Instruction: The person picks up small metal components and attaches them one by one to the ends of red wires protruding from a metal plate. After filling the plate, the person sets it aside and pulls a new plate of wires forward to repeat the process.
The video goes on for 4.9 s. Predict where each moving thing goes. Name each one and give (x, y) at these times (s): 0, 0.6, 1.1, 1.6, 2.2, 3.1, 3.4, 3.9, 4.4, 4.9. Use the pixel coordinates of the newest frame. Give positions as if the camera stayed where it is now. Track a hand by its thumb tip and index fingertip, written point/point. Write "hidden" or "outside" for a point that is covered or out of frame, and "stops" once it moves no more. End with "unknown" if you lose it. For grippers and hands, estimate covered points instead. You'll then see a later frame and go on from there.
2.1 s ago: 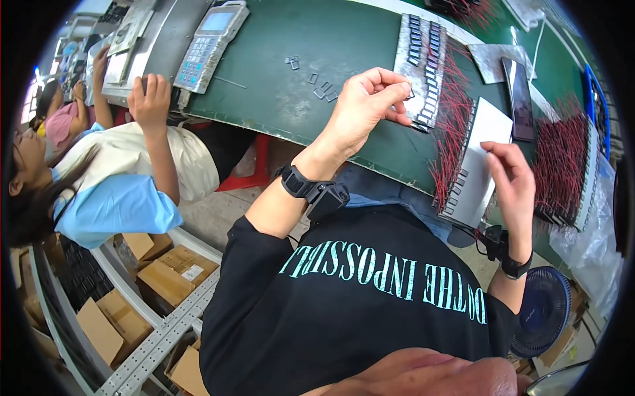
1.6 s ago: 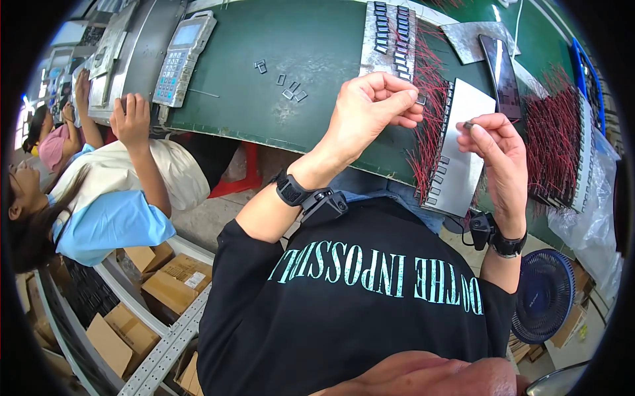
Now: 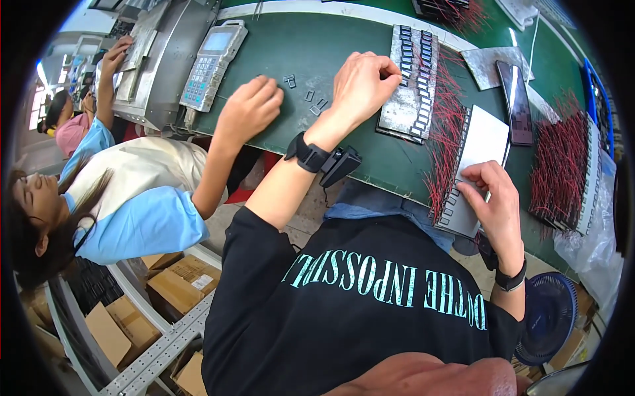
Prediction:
small black rectangular frame: hidden hidden hidden hidden (280, 103) (287, 110) (286, 109) (283, 109) (436, 134) (444, 143)
small component with red wires: hidden hidden hidden hidden (490, 189) (484, 182) (484, 183) (473, 185) (440, 136) (445, 144)
left hand: (394, 78)/(391, 74) (290, 94)/(286, 91) (281, 110)/(278, 110) (247, 115)/(245, 117) (285, 108)/(271, 108) (289, 116)/(280, 111) (285, 115)/(279, 111) (282, 112)/(283, 103) (428, 140)/(432, 126) (437, 148)/(441, 136)
right hand: (467, 185)/(471, 177) (462, 200)/(465, 195) (482, 204)/(483, 200) (488, 194)/(486, 188) (495, 190)/(494, 183) (490, 187)/(491, 181) (488, 187)/(489, 183) (479, 184)/(479, 178) (446, 142)/(449, 140) (452, 144)/(454, 143)

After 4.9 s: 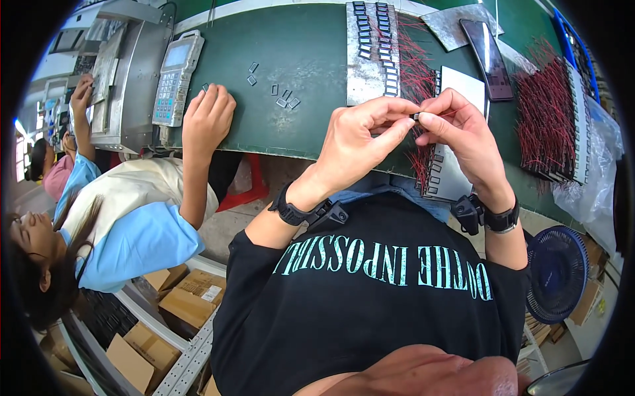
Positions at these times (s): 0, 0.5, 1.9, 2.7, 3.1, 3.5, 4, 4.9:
small black rectangular frame: hidden hidden (257, 65) (399, 102) (411, 110) (411, 110) (411, 114) (358, 74)
small component with red wires: hidden hidden hidden (427, 111) (416, 110) (414, 110) (411, 114) (358, 74)
left hand: (408, 123)/(411, 109) (403, 124)/(406, 115) (247, 73)/(244, 70) (390, 110)/(390, 61) (404, 116)/(416, 67) (401, 119)/(405, 98) (407, 122)/(407, 106) (348, 73)/(342, 69)
right hand: (424, 116)/(427, 114) (414, 125)/(419, 112) (442, 179)/(438, 167) (433, 108)/(425, 103) (425, 107)/(419, 104) (425, 107)/(420, 106) (419, 112)/(417, 111) (438, 183)/(441, 174)

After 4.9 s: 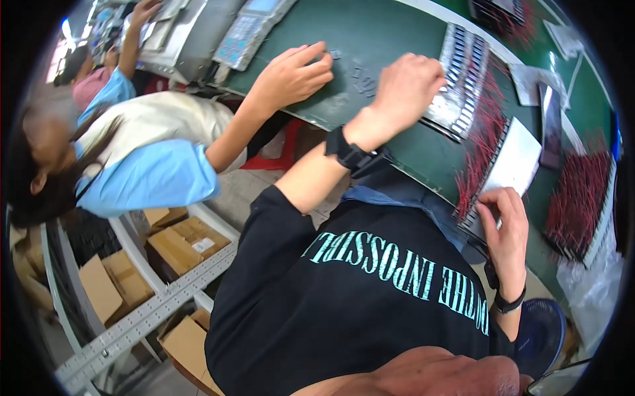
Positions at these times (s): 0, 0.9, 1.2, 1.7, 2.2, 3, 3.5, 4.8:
small black rectangular frame: (374, 92) (374, 92) (380, 98) (456, 115) (489, 133) (473, 128) (471, 137) (441, 96)
small component with red wires: hidden hidden hidden (506, 152) (481, 150) (479, 131) (476, 137) (447, 96)
left hand: (439, 82)/(434, 76) (373, 106)/(373, 97) (372, 104)/(372, 92) (452, 118)/(456, 106) (483, 126)/(490, 118) (471, 127)/(477, 122) (470, 134)/(477, 132) (441, 101)/(442, 91)
right hand: (484, 208)/(489, 201) (482, 209)/(484, 202) (485, 209)/(485, 200) (510, 156)/(505, 135) (490, 153)/(487, 142) (484, 134)/(484, 129) (482, 138)/(481, 132) (484, 214)/(490, 208)

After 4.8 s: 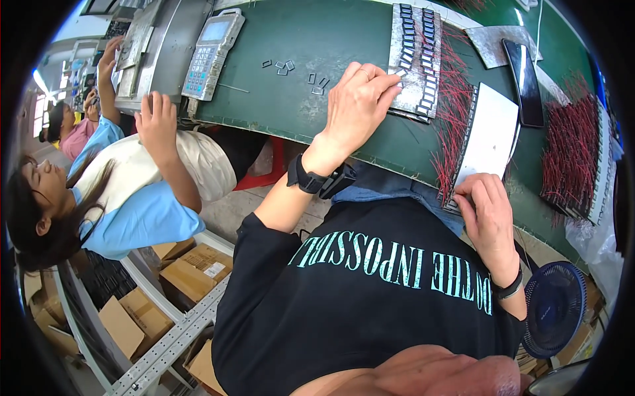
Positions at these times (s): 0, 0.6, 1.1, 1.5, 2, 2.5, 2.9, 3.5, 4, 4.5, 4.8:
small black rectangular frame: hidden hidden hidden (339, 105) (353, 102) (367, 98) (432, 117) (436, 119) (434, 126) (431, 133) (430, 139)
small component with red wires: hidden hidden (483, 170) (476, 147) (439, 121) (439, 132) (433, 122) (437, 120) (435, 126) (432, 133) (430, 139)
left hand: (394, 90)/(393, 80) (365, 87)/(360, 80) (323, 98)/(321, 91) (332, 110)/(329, 104) (360, 90)/(357, 85) (366, 105)/(367, 96) (424, 127)/(429, 112) (426, 119)/(435, 111) (428, 125)/(438, 121) (424, 134)/(426, 130) (424, 136)/(427, 138)
right hand: (463, 198)/(466, 192) (478, 203)/(478, 194) (488, 172)/(485, 162) (483, 150)/(479, 143) (447, 126)/(447, 122) (445, 133)/(445, 129) (440, 123)/(442, 120) (444, 129)/(449, 127) (441, 128)/(444, 123) (435, 139)/(436, 135) (435, 143)/(434, 137)

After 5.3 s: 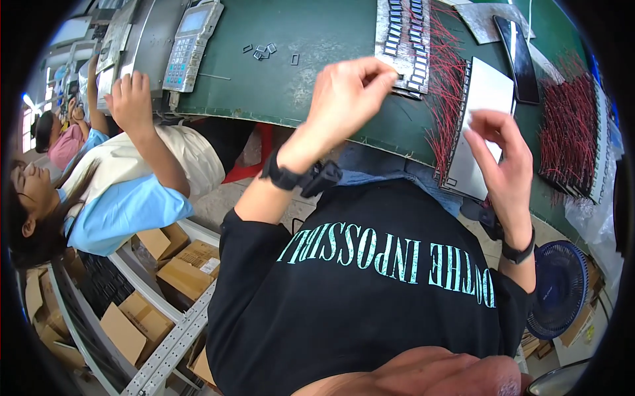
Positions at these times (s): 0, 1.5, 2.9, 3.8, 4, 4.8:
shiny rectangular metal plate: (478, 130) (478, 130) (478, 130) (481, 134) (483, 134) (508, 45)
small black rectangular frame: hidden (323, 92) (436, 106) (384, 75) (388, 68) hidden
small component with red wires: (451, 182) (489, 149) (437, 107) (383, 75) (387, 68) hidden
left hand: (397, 82)/(395, 78) (323, 93)/(321, 88) (431, 111)/(434, 96) (386, 71)/(381, 64) (387, 73)/(382, 64) (454, 72)/(451, 52)
right hand: (467, 138)/(468, 124) (492, 147)/(486, 141) (439, 111)/(438, 103) (508, 122)/(516, 89) (509, 108)/(515, 71) (578, 72)/(570, 47)

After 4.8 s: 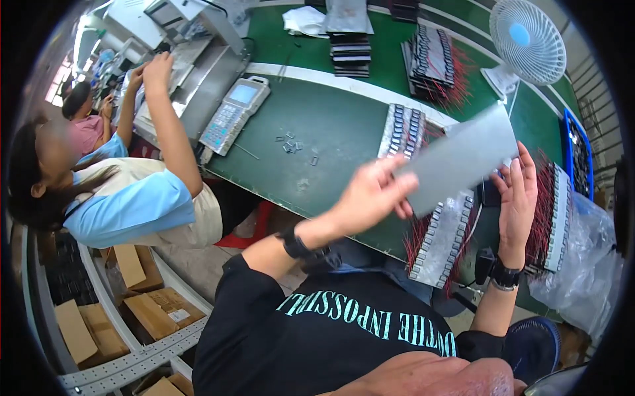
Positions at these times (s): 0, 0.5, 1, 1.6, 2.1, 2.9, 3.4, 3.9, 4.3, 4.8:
shiny rectangular metal plate: (459, 158) (344, 41) hidden hidden hidden hidden hidden hidden hidden hidden
small black rectangular frame: (314, 160) (314, 160) (314, 160) (314, 160) (317, 164) (323, 170) (398, 196) (398, 203) (393, 200) (377, 182)
small component with red wires: hidden hidden hidden hidden hidden (436, 201) (396, 194) (396, 201) (391, 198) (375, 181)
left hand: (415, 183)/(418, 169) (339, 45)/(342, 41) (330, 47)/(316, 40) (116, 205)/(143, 166) (312, 168)/(308, 165) (317, 173)/(313, 169) (387, 196)/(392, 189) (389, 199)/(398, 196) (378, 197)/(383, 193) (371, 179)/(368, 173)
right hand: (515, 162)/(514, 143) (485, 165)/(489, 152) (471, 203)/(472, 189) (471, 205)/(471, 191) (474, 195)/(475, 190) (441, 196)/(436, 190) (402, 196)/(403, 192) (403, 196)/(403, 195) (392, 212)/(392, 200) (399, 208)/(393, 182)

